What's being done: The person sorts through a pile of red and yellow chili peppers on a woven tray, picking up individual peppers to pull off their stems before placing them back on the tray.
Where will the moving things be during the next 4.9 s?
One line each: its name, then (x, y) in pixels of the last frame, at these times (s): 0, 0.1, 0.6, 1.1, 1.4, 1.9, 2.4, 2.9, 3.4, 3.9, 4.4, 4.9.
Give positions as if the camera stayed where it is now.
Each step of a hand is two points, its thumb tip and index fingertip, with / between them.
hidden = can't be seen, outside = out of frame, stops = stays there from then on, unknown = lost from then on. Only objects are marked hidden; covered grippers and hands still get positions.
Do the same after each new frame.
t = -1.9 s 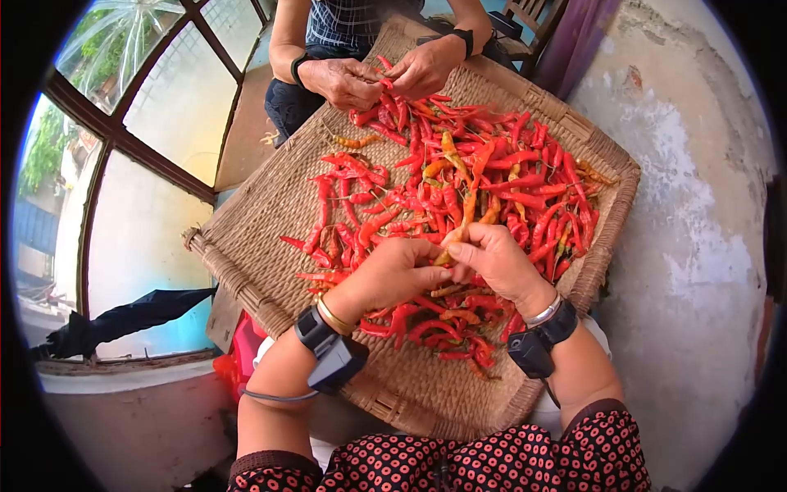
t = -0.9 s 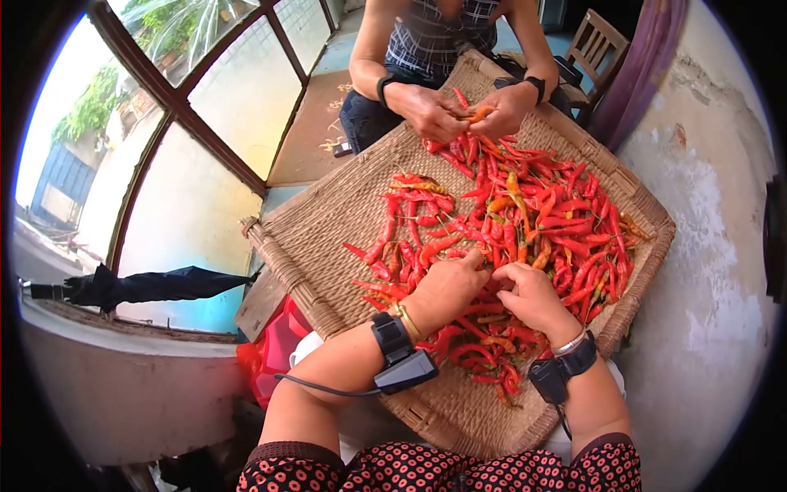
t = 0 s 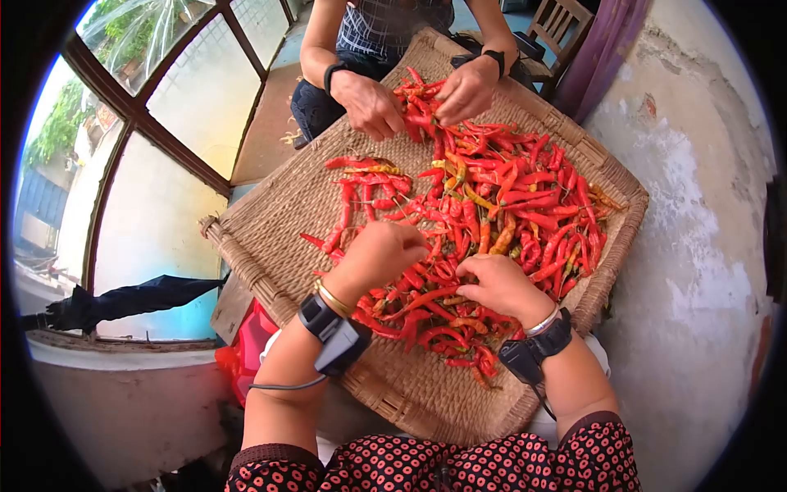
orange-red chili pepper: hidden hidden hidden (394, 198) (443, 255) (364, 180) (364, 180) (364, 180) hidden hidden hidden hidden
thin yellow chili pepper: hidden hidden hidden (410, 203) (447, 264) (455, 266) (379, 169) (379, 169) hidden hidden hidden hidden
red chili pepper: hidden hidden hidden hidden hidden hidden hidden (434, 222) (378, 170) hidden hidden hidden
red chili pepper: hidden hidden hidden hidden hidden hidden hidden hidden hidden (476, 231) (473, 236) (392, 181)
left hand: (421, 244)/(419, 232) (427, 265)/(428, 241) (428, 258)/(421, 244) (392, 215)/(394, 217) (436, 264)/(440, 262) (453, 274)/(455, 257) (417, 216)/(413, 203) (445, 238)/(450, 239) (383, 184)/(399, 189) (466, 285)/(469, 253) (459, 270)/(464, 274) (426, 245)/(424, 220)
right hand: (459, 290)/(464, 276) (463, 301)/(469, 287) (457, 298)/(462, 286) (469, 263)/(467, 258) (462, 265)/(452, 259) (466, 260)/(455, 261) (506, 227)/(511, 209) (448, 287)/(445, 269) (503, 254)/(508, 245) (488, 260)/(494, 250) (505, 234)/(498, 232) (499, 293)/(501, 295)

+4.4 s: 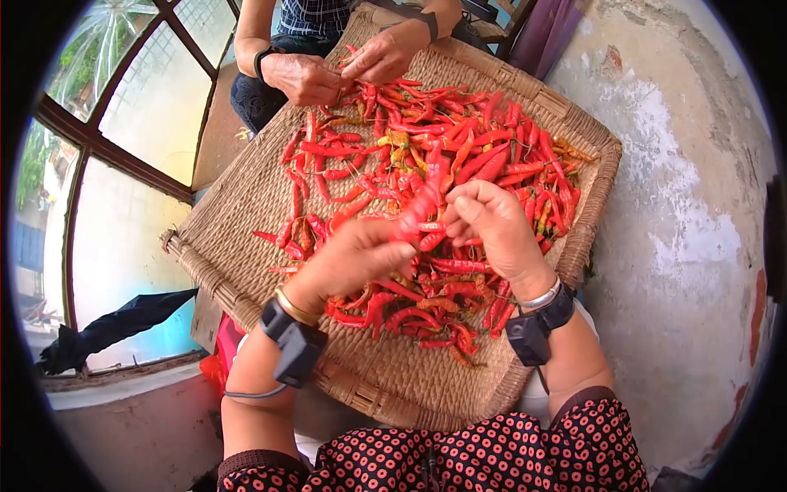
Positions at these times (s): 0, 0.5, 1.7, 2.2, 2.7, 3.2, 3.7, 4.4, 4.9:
red chili pepper: (421, 208) (331, 161) hidden hidden hidden hidden hidden hidden hidden
long red chili pepper: hidden (449, 238) (346, 156) (355, 142) hidden hidden hidden hidden hidden
long red chili pepper: hidden (395, 288) (395, 288) (400, 294) (396, 288) (413, 241) (356, 172) (355, 146) hidden
left hand: (410, 247)/(417, 251) (376, 224)/(371, 197) (349, 194)/(344, 182) (364, 275)/(374, 265) (350, 190)/(347, 176) (414, 253)/(415, 246) (329, 165)/(338, 169) (364, 266)/(349, 258) (343, 178)/(344, 171)
right hand: (456, 201)/(449, 200) (465, 265)/(468, 268) (412, 266)/(411, 250) (431, 315)/(429, 300) (419, 303)/(426, 292) (410, 272)/(409, 261) (416, 297)/(418, 285) (408, 282)/(418, 270) (407, 261)/(409, 268)

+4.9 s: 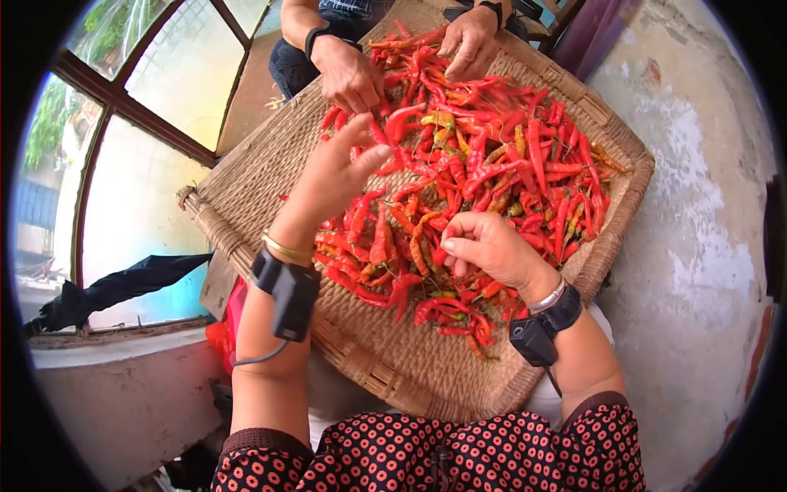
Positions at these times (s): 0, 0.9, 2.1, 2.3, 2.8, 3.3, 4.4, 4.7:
curved red chili pepper: (398, 125) (398, 149) (398, 149) hidden hidden hidden hidden hidden
left hand: (389, 150)/(388, 144) (392, 261)/(377, 250) (405, 256)/(399, 237) (388, 198)/(376, 164) (407, 287)/(411, 281) (370, 227)/(357, 215) (399, 258)/(373, 257) (402, 255)/(393, 257)
right hand: (444, 243)/(445, 250) (448, 230)/(439, 228) (431, 283)/(417, 250) (440, 265)/(429, 240) (475, 272)/(467, 255) (454, 274)/(449, 257) (455, 275)/(455, 259) (455, 277)/(458, 261)

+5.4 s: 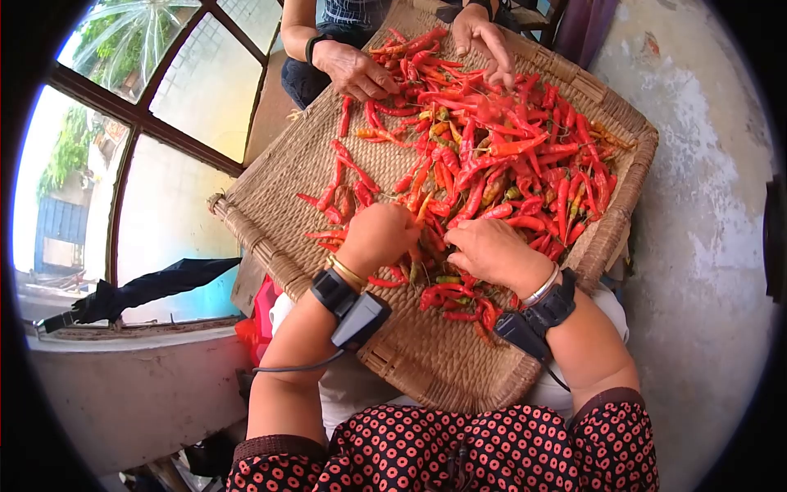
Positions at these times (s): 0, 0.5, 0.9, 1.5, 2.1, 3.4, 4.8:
left hand: (421, 232)/(404, 234) (355, 208)/(345, 207) (383, 214)/(381, 200) (458, 183)/(461, 166) (343, 139)/(323, 123) (444, 217)/(452, 177) (404, 159)/(413, 173)
right hand: (453, 259)/(457, 245) (457, 262)/(461, 251) (460, 273)/(458, 258) (470, 280)/(464, 273) (442, 240)/(445, 247) (464, 215)/(456, 210) (495, 170)/(501, 144)

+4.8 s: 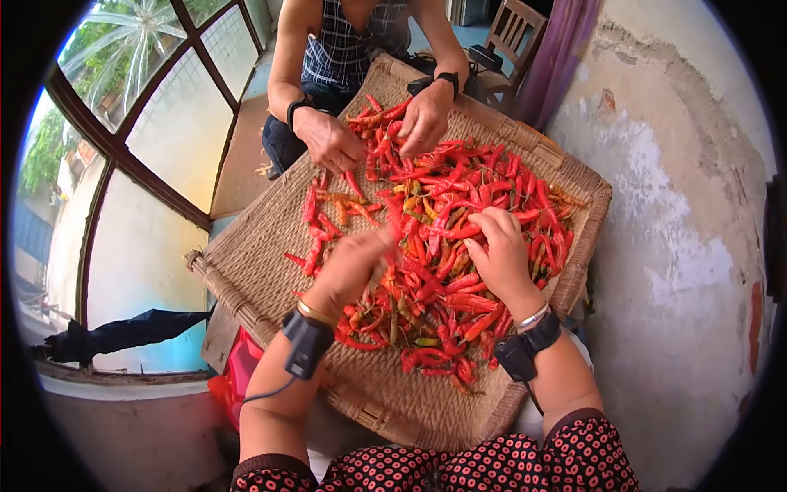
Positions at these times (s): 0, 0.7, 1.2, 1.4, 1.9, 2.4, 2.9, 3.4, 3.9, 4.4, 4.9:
long red chili pepper: hidden (438, 273) (438, 249) (425, 259) (344, 205) hidden hidden hidden hidden hidden hidden
red chili pepper with green stem: hidden hidden hidden hidden hidden hidden (446, 297) (448, 262) (451, 250) stops
slender red chili pepper: hidden hidden hidden hidden hidden hidden hidden (434, 295) (358, 216) (350, 211) (350, 211)
left hand: (389, 236)/(396, 248) (409, 302)/(417, 295) (410, 270)/(409, 263) (433, 286)/(433, 277) (396, 255)/(392, 243) (354, 219)/(340, 210) (392, 276)/(397, 272) (413, 276)/(410, 266) (373, 248)/(370, 233) (377, 284)/(384, 275) (345, 265)/(354, 252)
right hand: (468, 242)/(474, 220) (459, 288)/(464, 279) (442, 271)/(437, 280) (429, 301)/(422, 295) (449, 276)/(435, 271) (477, 279)/(476, 273) (461, 305)/(466, 295) (441, 278)/(441, 284) (446, 268)/(438, 261) stops

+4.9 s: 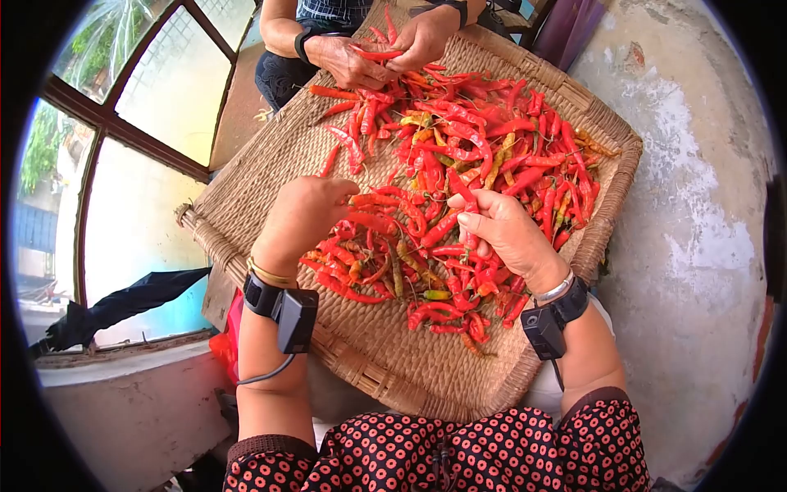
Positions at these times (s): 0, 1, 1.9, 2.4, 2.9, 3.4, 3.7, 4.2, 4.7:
red chili pepper with green stem: (465, 194) (375, 169) hidden hidden hidden hidden hidden hidden hidden
thick orange-red chili pepper: hidden hidden hidden hidden hidden (438, 207) (425, 218) stops
curved yellow chili pepper: hidden hidden hidden hidden hidden hidden hidden (370, 191) (316, 156)
slender red chili pepper: hidden hidden hidden hidden hidden hidden hidden (405, 268) (428, 280)
left hand: (343, 207)/(353, 191) (372, 200)/(373, 176) (405, 209)/(403, 213) (429, 249)/(420, 233) (357, 188)/(362, 183) (409, 271)/(425, 254) (411, 247)/(417, 236) (363, 182)/(373, 178) (450, 264)/(452, 241)
right hand: (458, 216)/(450, 209) (456, 227)/(457, 223) (461, 218)/(456, 202) (469, 268)/(476, 257) (470, 269)/(474, 261) (456, 217)/(453, 191) (473, 269)/(477, 252) (469, 277)/(466, 270) (457, 229)/(444, 218)

